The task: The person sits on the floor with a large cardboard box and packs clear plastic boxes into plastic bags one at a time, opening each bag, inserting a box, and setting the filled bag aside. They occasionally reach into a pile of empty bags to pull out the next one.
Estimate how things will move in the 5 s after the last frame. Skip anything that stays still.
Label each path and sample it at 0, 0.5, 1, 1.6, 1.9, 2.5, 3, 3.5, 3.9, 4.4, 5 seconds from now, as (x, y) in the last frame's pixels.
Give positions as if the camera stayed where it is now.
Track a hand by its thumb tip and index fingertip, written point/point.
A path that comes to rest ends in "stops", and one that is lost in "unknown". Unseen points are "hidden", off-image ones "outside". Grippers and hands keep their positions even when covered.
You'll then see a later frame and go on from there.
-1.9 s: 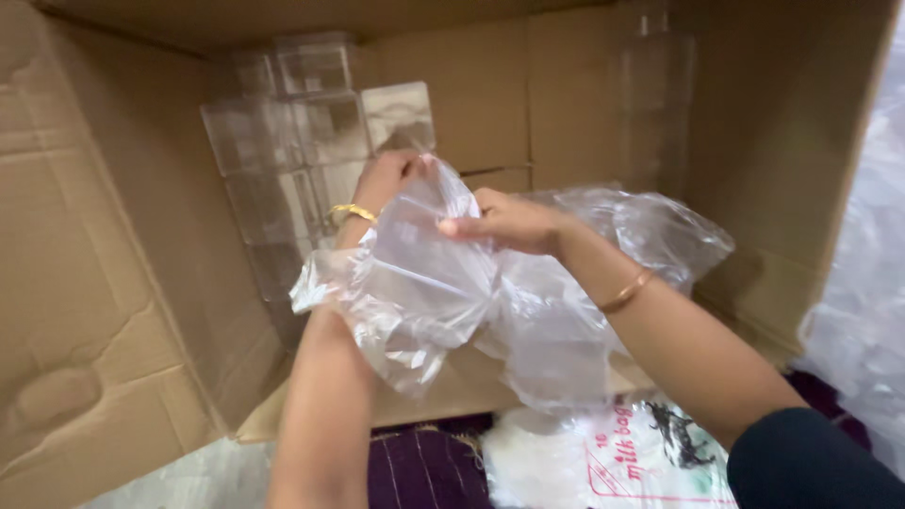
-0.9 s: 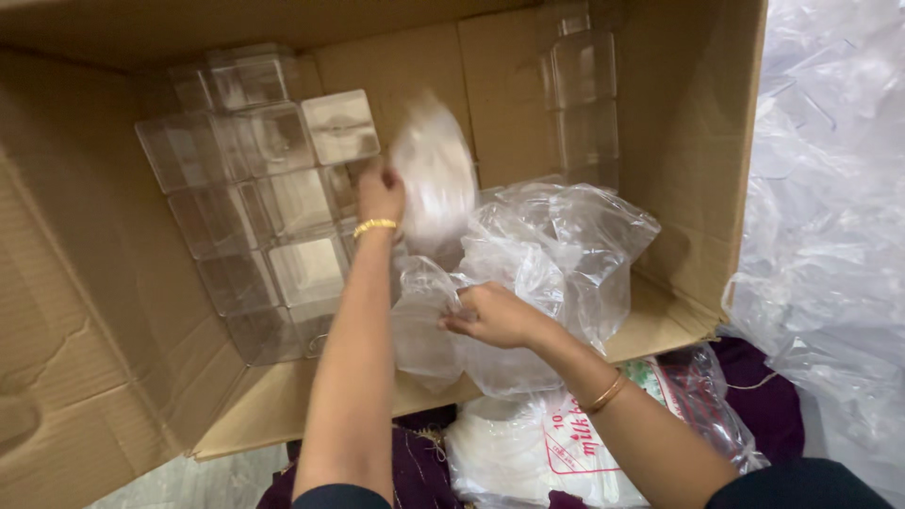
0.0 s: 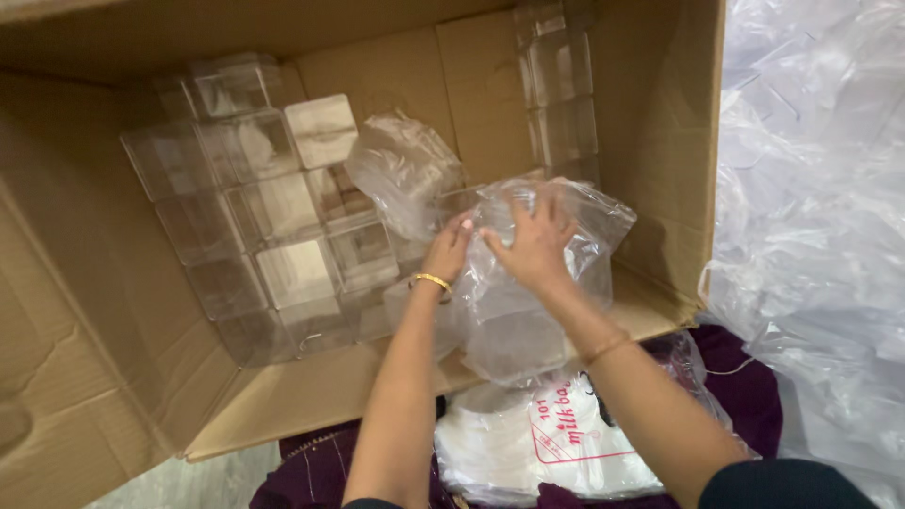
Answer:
bunch of bagged clear boxes: (526, 286) (510, 300) (508, 306) (511, 303) (510, 306) (509, 307) (492, 312) (502, 306) (608, 253) hidden hidden
left hand: (471, 220)/(472, 210) (464, 225)/(470, 222) (475, 240)/(454, 218) (478, 224)/(483, 220) (474, 237)/(476, 238) (477, 234)/(466, 217) (478, 196)/(450, 193) (438, 147)/(439, 124) (412, 152)/(438, 157) (622, 307)/(618, 267) (868, 271)/outside
right hand: (485, 233)/(506, 195) (488, 252)/(492, 223) (479, 281)/(480, 272) (484, 278)/(482, 257) (482, 278)/(487, 256) (466, 286)/(458, 244) (460, 280)/(456, 249) (495, 237)/(498, 233) (664, 164)/(667, 159) outside outside

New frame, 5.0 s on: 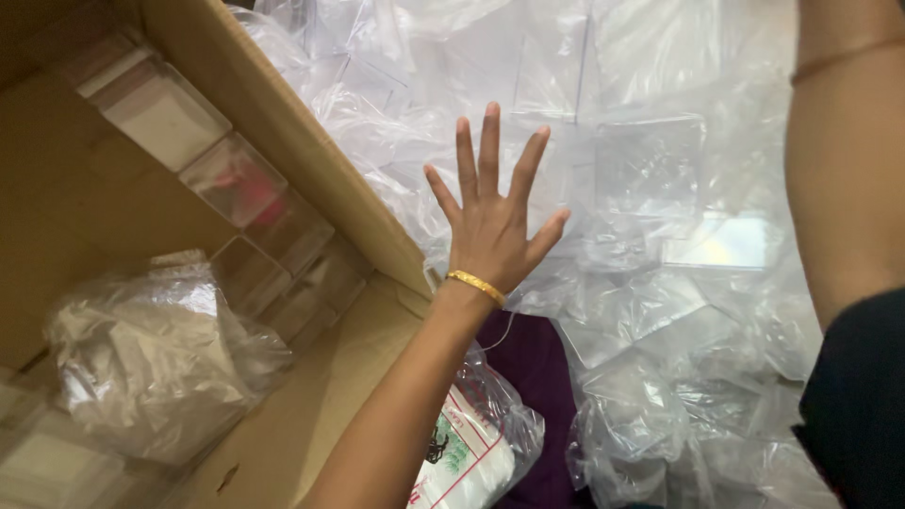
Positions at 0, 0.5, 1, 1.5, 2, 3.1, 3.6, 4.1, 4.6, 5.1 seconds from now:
pile of bagged clear boxes: (622, 184) (622, 184) (585, 137) (581, 136) (540, 93) (577, 139) (571, 146) (581, 138) (565, 122) (582, 150)
left hand: (564, 217)/(544, 132) (542, 261)/(520, 181) (494, 217)/(495, 145) (465, 190)/(472, 121) (428, 151)/(437, 82) (456, 189)/(424, 128) (471, 235)/(445, 184) (459, 202)/(424, 175) (449, 184)/(406, 154) (456, 192)/(416, 162)
right hand: (691, 95)/(731, 48) (560, 253)/(607, 190) (508, 221)/(539, 164) (486, 196)/(509, 149) (456, 157)/(458, 107) (484, 180)/(491, 157) (490, 295)/(529, 219) (466, 269)/(489, 201) (437, 216)/(458, 186) (449, 238)/(462, 187)

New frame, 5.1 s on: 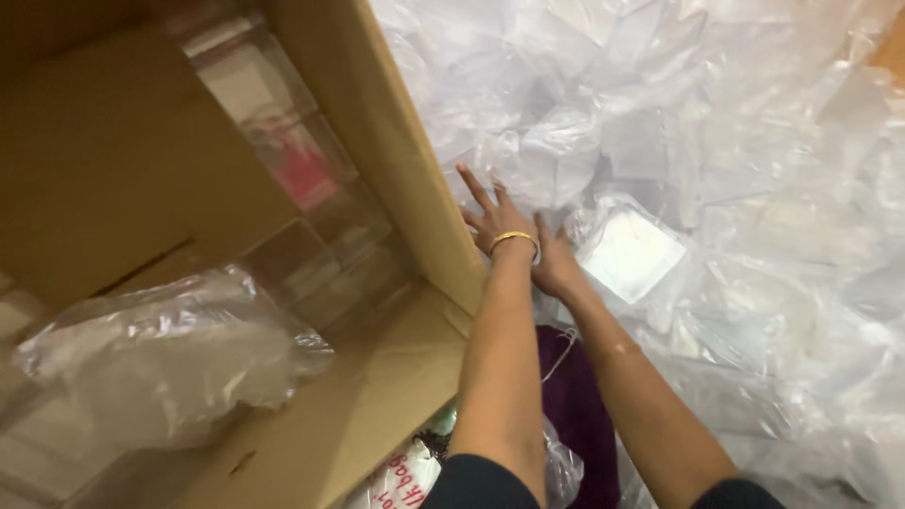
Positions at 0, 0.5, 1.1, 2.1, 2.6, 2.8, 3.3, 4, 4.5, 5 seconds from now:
stack of empty clear plastic bags: (170, 361) (170, 361) (170, 361) (170, 361) (170, 361) (170, 361) (170, 361) (209, 347) (215, 356) (215, 356)
pile of bagged clear boxes: (679, 198) (697, 218) (697, 218) (659, 159) (684, 162) (672, 188) (664, 215) (496, 428) stops
left hand: (531, 215)/(494, 176) (596, 261)/(550, 205) (573, 293)/(604, 242) (559, 248)/(567, 203) (555, 242)/(550, 206) (553, 246)/(544, 220) (557, 255)/(556, 243) (260, 403)/(243, 367) (222, 435)/(149, 427) (225, 424)/(145, 421)
right hand: (512, 261)/(535, 210) (654, 412)/(719, 366) (697, 353)/(785, 315) (547, 180)/(562, 157) (545, 172)/(557, 155) (542, 177)/(553, 161) (547, 213)/(556, 213) (332, 351)/(333, 313) (343, 369)/(347, 345) (301, 353)/(314, 311)

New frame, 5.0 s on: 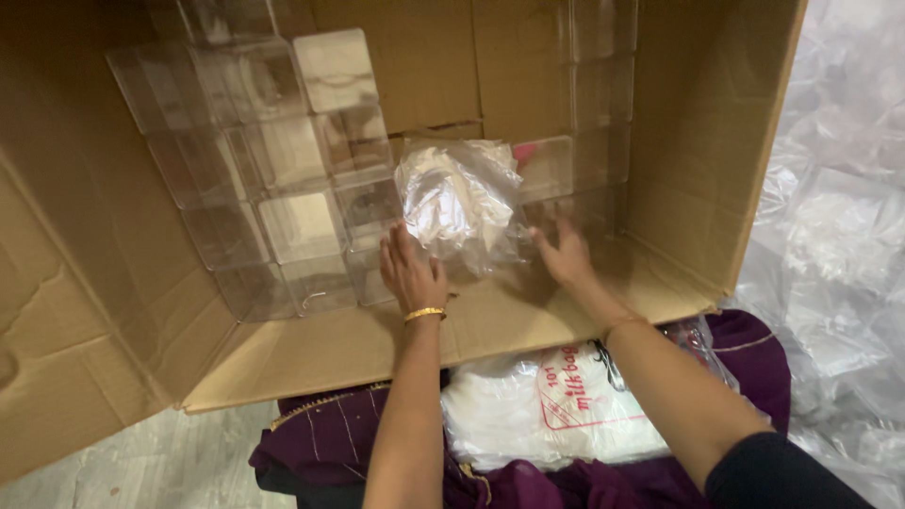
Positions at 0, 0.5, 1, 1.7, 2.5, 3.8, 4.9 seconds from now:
stack of empty clear plastic bags: (460, 201) (454, 207) (479, 171) (492, 274) (480, 278) (487, 341) (495, 341)
left hand: (434, 258)/(400, 222) (436, 255)/(404, 222) (393, 245)/(445, 244) (459, 275)/(466, 257) (454, 272)/(472, 252) (427, 240)/(436, 229) (433, 238)/(435, 236)
right hand: (524, 225)/(539, 203) (472, 198)/(500, 182) (502, 229)/(495, 199) (519, 311)/(504, 280) (525, 200)/(519, 176) (482, 251)/(481, 246) (486, 237)/(480, 240)

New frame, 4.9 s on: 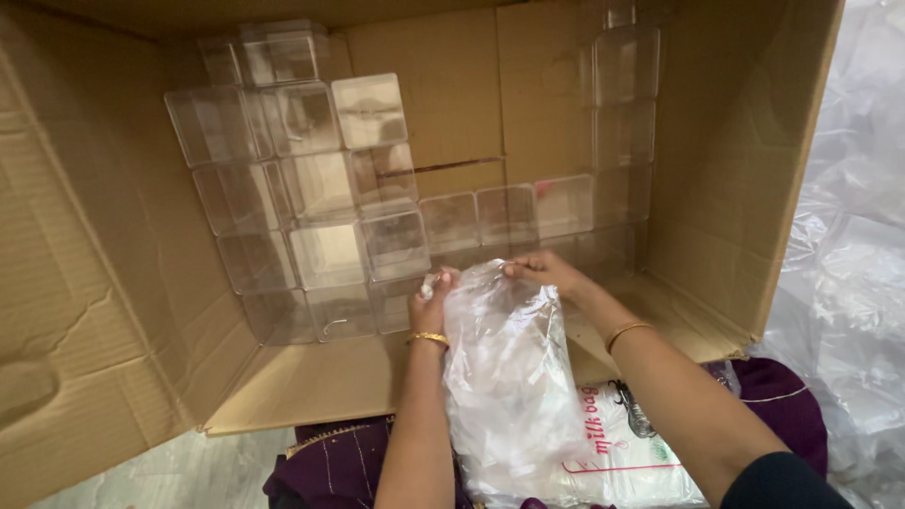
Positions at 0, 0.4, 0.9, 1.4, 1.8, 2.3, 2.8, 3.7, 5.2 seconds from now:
stack of empty clear plastic bags: (509, 379) (510, 379) (517, 372) (458, 313) (472, 299) (492, 283) (495, 289) (512, 272) (494, 298)
clear plastic bag: hidden (507, 351) (523, 318) (523, 262) (512, 257) (560, 240) (577, 253) (623, 228) (551, 262)
clear plastic box: (506, 215) (506, 215) (506, 215) (509, 209) (511, 205) (535, 187) (544, 198) (594, 246) (560, 260)
left hand: (450, 270)/(452, 267) (457, 267)/(459, 263) (481, 235)/(489, 232) (488, 194)/(478, 191) (475, 203)/(468, 184) (486, 167)/(496, 161) (502, 177)/(500, 186) (544, 169)/(537, 177) (540, 227)/(538, 222)
right hand: (503, 272)/(497, 273) (503, 260)/(494, 253) (543, 214)/(534, 218) (561, 157)/(556, 157) (546, 201)/(530, 169) (565, 182)/(559, 171) (587, 184)/(572, 176) (613, 179)/(577, 174) (568, 268)/(549, 231)

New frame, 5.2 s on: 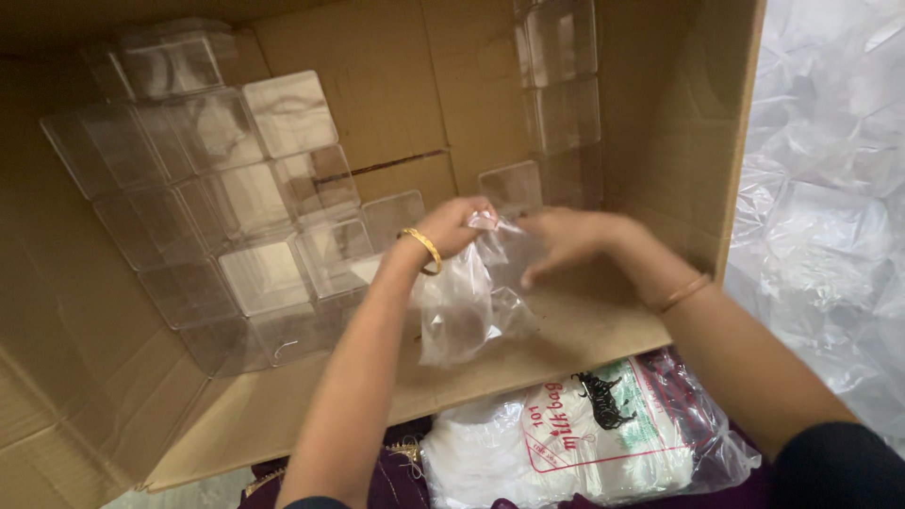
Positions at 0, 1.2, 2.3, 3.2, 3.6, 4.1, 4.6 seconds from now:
stack of empty clear plastic bags: (455, 304) (464, 305) (512, 287) (513, 290) (473, 285) (454, 270) (459, 292)
clear plastic bag: (509, 262) (560, 235) hidden hidden hidden hidden hidden
clear plastic box: (516, 262) (574, 257) hidden hidden hidden hidden hidden
clear plastic bag: hidden hidden (529, 259) (528, 267) (522, 233) (509, 227) (502, 255)
clear plastic box: (511, 188) (511, 188) (511, 188) (511, 188) (511, 188) (511, 178) (503, 230)
left hand: (495, 226)/(493, 220) (494, 245)/(483, 203) (518, 211)/(527, 201) (491, 222)/(500, 239) (481, 222)/(480, 224) (473, 191)/(466, 193) (469, 209)/(471, 215)
right hand: (526, 268)/(504, 229) (582, 223)/(566, 210) (541, 234)/(549, 205) (542, 237)/(527, 230) (577, 183)/(571, 185) (547, 198)/(545, 179) (535, 213)/(530, 206)

